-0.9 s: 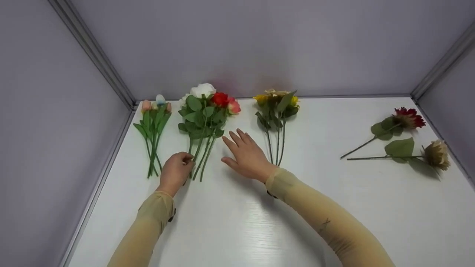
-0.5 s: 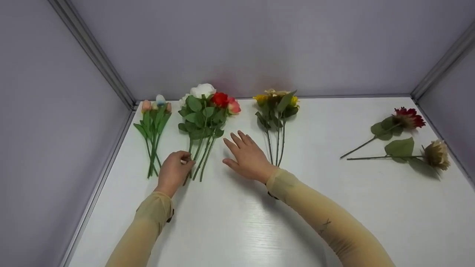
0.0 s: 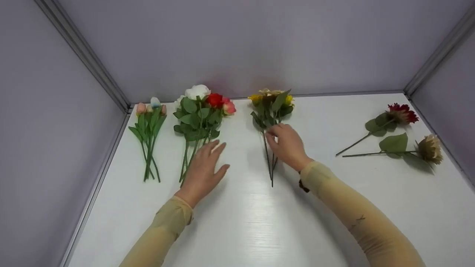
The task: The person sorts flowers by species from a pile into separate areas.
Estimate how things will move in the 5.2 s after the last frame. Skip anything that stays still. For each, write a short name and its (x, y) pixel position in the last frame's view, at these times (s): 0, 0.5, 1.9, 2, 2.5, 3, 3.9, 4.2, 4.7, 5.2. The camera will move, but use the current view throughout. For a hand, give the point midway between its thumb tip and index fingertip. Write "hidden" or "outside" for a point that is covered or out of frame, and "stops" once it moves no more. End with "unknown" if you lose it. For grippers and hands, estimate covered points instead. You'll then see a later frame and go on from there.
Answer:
cream sunflower: (401, 151) (408, 152) (415, 135) (410, 125) (319, 116) (286, 124) (298, 116) (307, 117) (301, 126) (301, 126)
left hand: (227, 153) (296, 175) (330, 184) (327, 179) (295, 159) (283, 162) (287, 165) (288, 174) (290, 177) (292, 178)
right hand: (268, 134) (367, 140) (401, 136) (394, 128) (314, 124) (283, 138) (294, 126) (304, 123) (301, 131) (301, 132)

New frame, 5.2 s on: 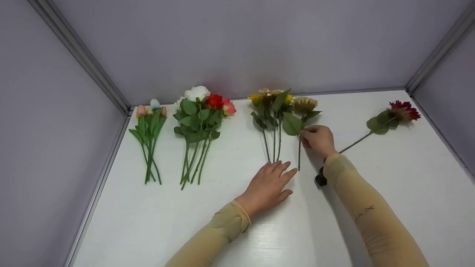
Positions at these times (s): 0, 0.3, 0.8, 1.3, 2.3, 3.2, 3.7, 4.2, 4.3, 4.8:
dark red sunflower: (381, 125) (381, 125) (381, 125) (381, 125) (374, 121) (276, 122) (272, 124) (272, 128) stops
left hand: (294, 178) (300, 176) (330, 177) (332, 181) (320, 172) (274, 161) (271, 163) (272, 168) stops
right hand: (302, 132) (319, 128) (374, 127) (379, 133) (369, 125) (274, 130) (272, 127) (273, 132) stops

